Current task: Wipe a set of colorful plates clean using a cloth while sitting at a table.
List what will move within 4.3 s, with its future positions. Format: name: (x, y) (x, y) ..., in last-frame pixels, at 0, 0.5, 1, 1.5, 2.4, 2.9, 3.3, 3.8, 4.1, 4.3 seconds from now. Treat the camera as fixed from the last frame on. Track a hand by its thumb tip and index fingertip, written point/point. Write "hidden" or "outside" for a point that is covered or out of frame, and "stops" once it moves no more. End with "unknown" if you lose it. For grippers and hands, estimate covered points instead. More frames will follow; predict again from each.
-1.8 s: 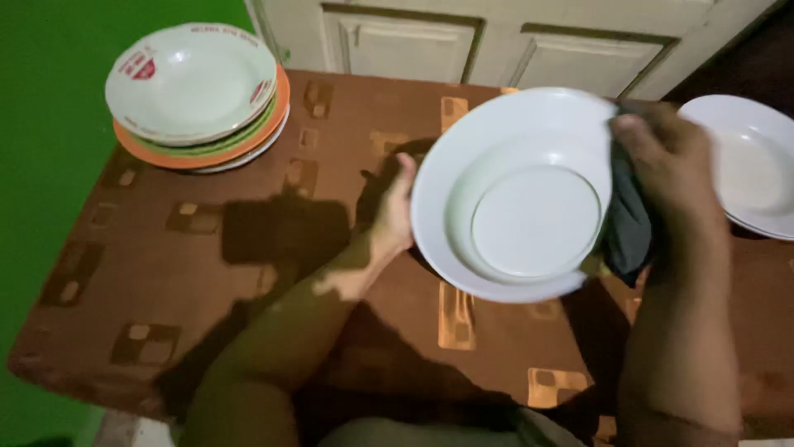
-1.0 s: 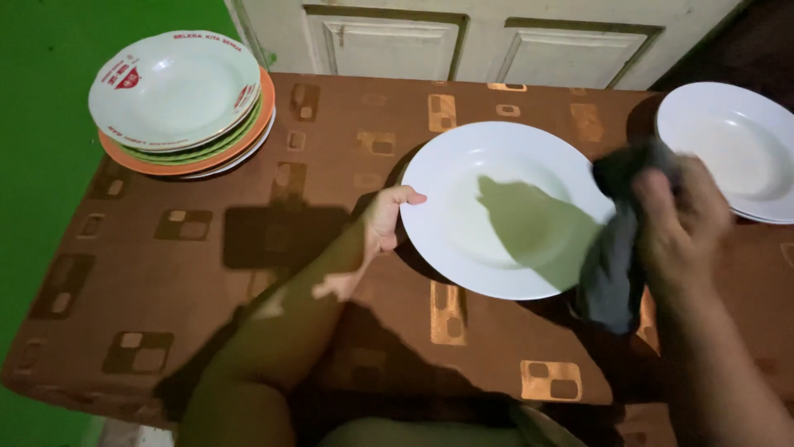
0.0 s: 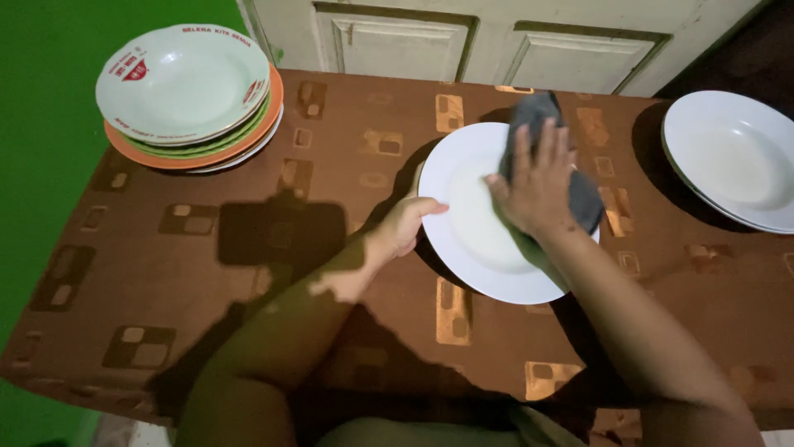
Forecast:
gray and yellow cloth: (546, 168) (544, 205) (473, 220) (529, 174) (553, 237) (508, 275) (568, 168) (539, 157) (541, 267) (483, 267)
left hand: (453, 201)/(453, 163) (452, 202)/(442, 156) (460, 178)/(452, 157) (462, 214)/(458, 170) (459, 207)/(451, 161) (450, 184)/(451, 156) (459, 213)/(455, 172) (450, 217)/(445, 164) (453, 208)/(450, 171) (443, 176)/(456, 171)
right hand: (486, 180)/(520, 126) (538, 235)/(521, 205) (453, 233)/(435, 193) (495, 153)/(515, 112) (531, 204)/(552, 187) (476, 285)/(467, 260) (536, 161)/(540, 118) (507, 145)/(512, 107) (534, 244)/(539, 240) (450, 253)/(449, 229)

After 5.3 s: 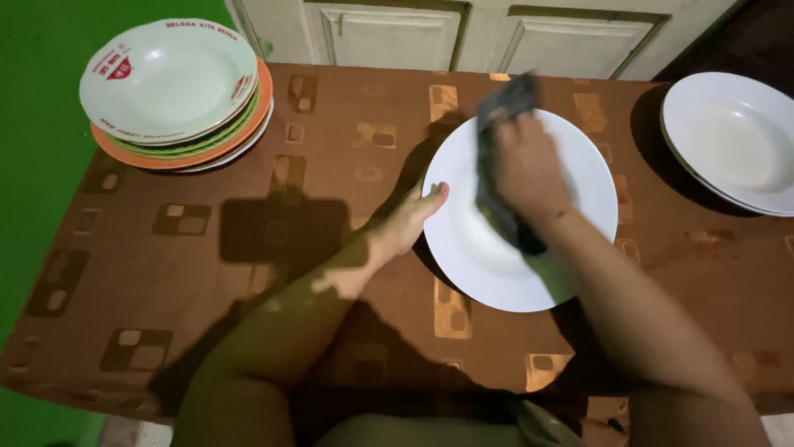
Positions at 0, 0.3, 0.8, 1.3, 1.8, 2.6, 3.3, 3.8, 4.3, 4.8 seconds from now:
plain white deep plate: (521, 209) (515, 207) (520, 208) (526, 211) (505, 200) (516, 126) (529, 96) (750, 98) (767, 136) (762, 139)
gray and yellow cloth: (509, 161) (571, 247) (539, 146) (487, 253) (531, 295) (561, 264) (582, 240) (696, 197) (696, 195) (678, 207)
white plate with red lettering: (169, 81) (169, 81) (169, 81) (169, 81) (169, 81) (169, 81) (169, 81) (169, 81) (178, 78) (232, 62)
left hand: (446, 182)/(451, 177) (455, 182)/(461, 171) (467, 188)/(463, 173) (452, 180)/(458, 209) (445, 167)/(458, 160) (428, 161)/(412, 136) (418, 146)/(408, 110) (240, 104)/(205, 95) (235, 113)/(225, 117) (234, 85)/(235, 109)
right hand: (497, 145)/(495, 114) (571, 220)/(582, 201) (529, 140)/(525, 97) (462, 224)/(476, 197) (499, 322)/(493, 286) (566, 174)/(554, 174) (562, 160)/(550, 186) (603, 156)/(593, 180) (624, 188)/(621, 203) (654, 162)/(661, 176)

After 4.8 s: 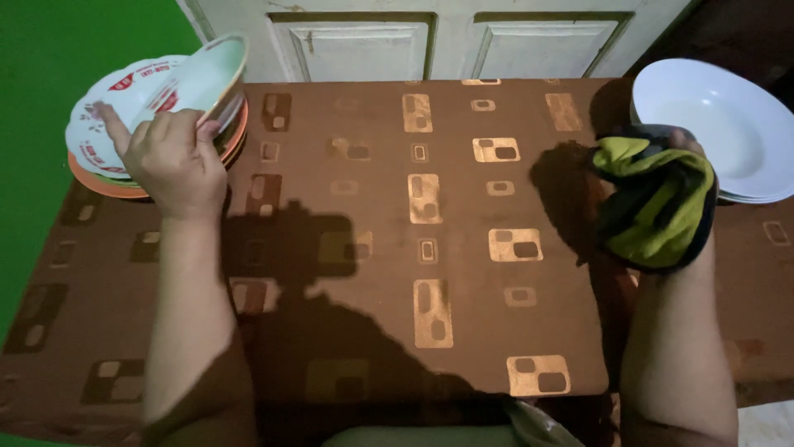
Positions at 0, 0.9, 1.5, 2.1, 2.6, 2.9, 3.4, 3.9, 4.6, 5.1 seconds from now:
gray and yellow cloth: (654, 199) (523, 174) (488, 185) (510, 212) (448, 212) (510, 212) (452, 211) (517, 173) (545, 183) (500, 248)
white plate with red lettering: (192, 93) (462, 214) (467, 216) (463, 217) (469, 215) (468, 216) (471, 217) (473, 220) (473, 225) (472, 228)
left hand: (200, 114)/(202, 137) (468, 281)/(455, 267) (409, 212)/(394, 161) (407, 209)/(394, 159) (421, 188)/(408, 170) (420, 201)/(410, 165) (420, 188)/(413, 186) (418, 200)/(413, 165) (418, 200)/(416, 168) (425, 198)/(419, 170)
right hand: (626, 156)/(635, 169) (505, 190)/(534, 148) (456, 223)/(460, 178) (500, 244)/(491, 223) (431, 257)/(418, 227) (499, 245)/(494, 229) (434, 256)/(423, 223) (487, 187)/(471, 149) (515, 198)/(506, 174) (478, 272)/(457, 261)

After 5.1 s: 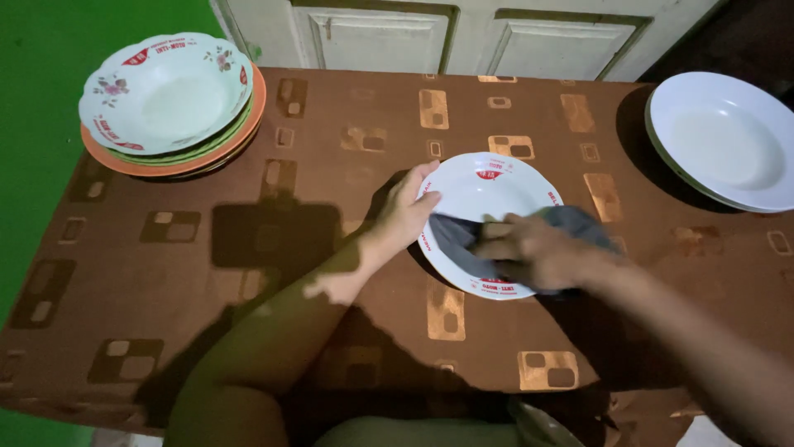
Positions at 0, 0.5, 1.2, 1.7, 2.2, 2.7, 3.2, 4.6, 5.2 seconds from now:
gray and yellow cloth: (515, 246) (497, 206) (523, 214) (563, 144) (483, 188) (547, 206) (487, 260) (553, 199) (557, 206)
white plate with red lettering: (490, 225) (486, 222) (497, 219) (488, 189) (471, 219) (468, 216) (473, 209) stops
left hand: (441, 193)/(436, 165) (434, 184)/(432, 163) (436, 189)/(445, 165) (435, 185)/(449, 183) (391, 163)/(404, 168) (412, 171)/(422, 183) (411, 162)/(417, 169) (420, 175)/(406, 188) (424, 175)/(409, 190)
right hand: (491, 269)/(471, 257) (451, 244)/(445, 201) (549, 268)/(546, 235) (548, 145)/(562, 132) (433, 216)/(428, 186) (511, 193)/(523, 196) (444, 290)/(445, 278) (503, 194)/(507, 196) (508, 200)/(514, 206)

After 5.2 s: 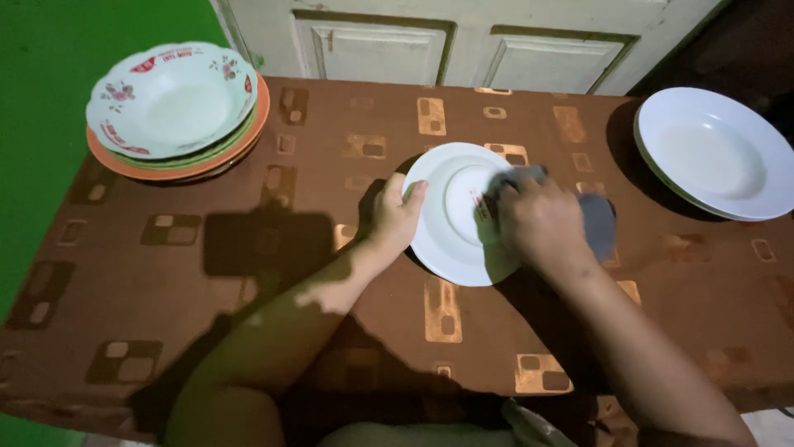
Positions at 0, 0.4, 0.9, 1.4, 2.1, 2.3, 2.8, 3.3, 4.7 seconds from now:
gray and yellow cloth: (552, 211) (494, 196) (465, 180) (551, 244) (471, 188) (481, 188) (506, 247) (471, 205) (475, 165)
white plate with red lettering: (468, 214) (470, 215) (469, 218) (467, 211) (462, 207) (460, 207) (465, 204) (457, 197) (471, 207)
left hand: (424, 181)/(409, 195) (425, 178)/(409, 192) (422, 183)/(409, 191) (421, 177)/(408, 190) (397, 165)/(408, 182) (423, 175)/(410, 186) (421, 168)/(408, 181) (414, 175)/(406, 184) (423, 176)/(409, 186)
right hand: (505, 205)/(511, 211) (466, 209)/(476, 211) (428, 192)/(429, 182) (528, 228)/(539, 231) (418, 200)/(428, 204) (454, 156)/(464, 145) (462, 262)/(470, 261) (454, 191)/(468, 186) (456, 190)/(454, 173)

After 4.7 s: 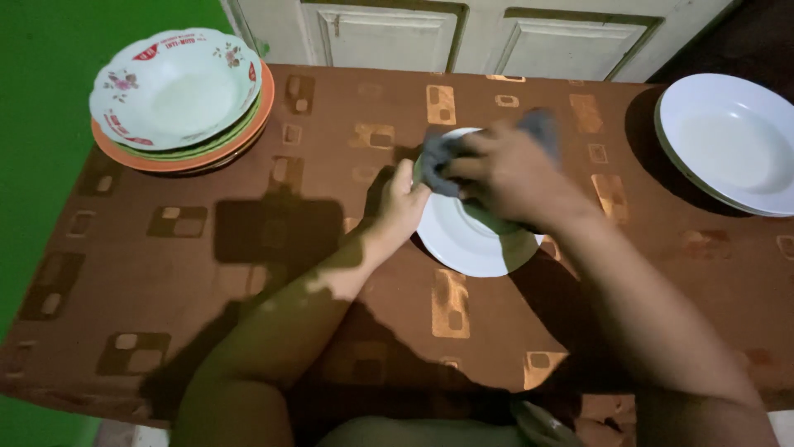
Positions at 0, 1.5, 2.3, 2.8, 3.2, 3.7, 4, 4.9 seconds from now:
gray and yellow cloth: (484, 159) (558, 251) (479, 190) (523, 207) (480, 226) (507, 185) (512, 182) (556, 197)
white plate with red lettering: (479, 201) (500, 210) (494, 218) (496, 232) (499, 230) (499, 233) (496, 231) (493, 214)
left hand: (430, 169)/(415, 180) (422, 161)/(448, 157) (433, 178)/(428, 173) (450, 198)/(442, 176) (454, 189)/(442, 175) (449, 210)/(441, 177) (446, 208)/(438, 177) (450, 209)/(451, 176)
right hand: (464, 185)/(462, 167) (527, 266)/(529, 261) (438, 225)/(447, 166) (507, 249)/(504, 201) (447, 269)/(439, 207) (457, 208)/(463, 150) (467, 168)/(494, 149) (541, 155)/(570, 155)

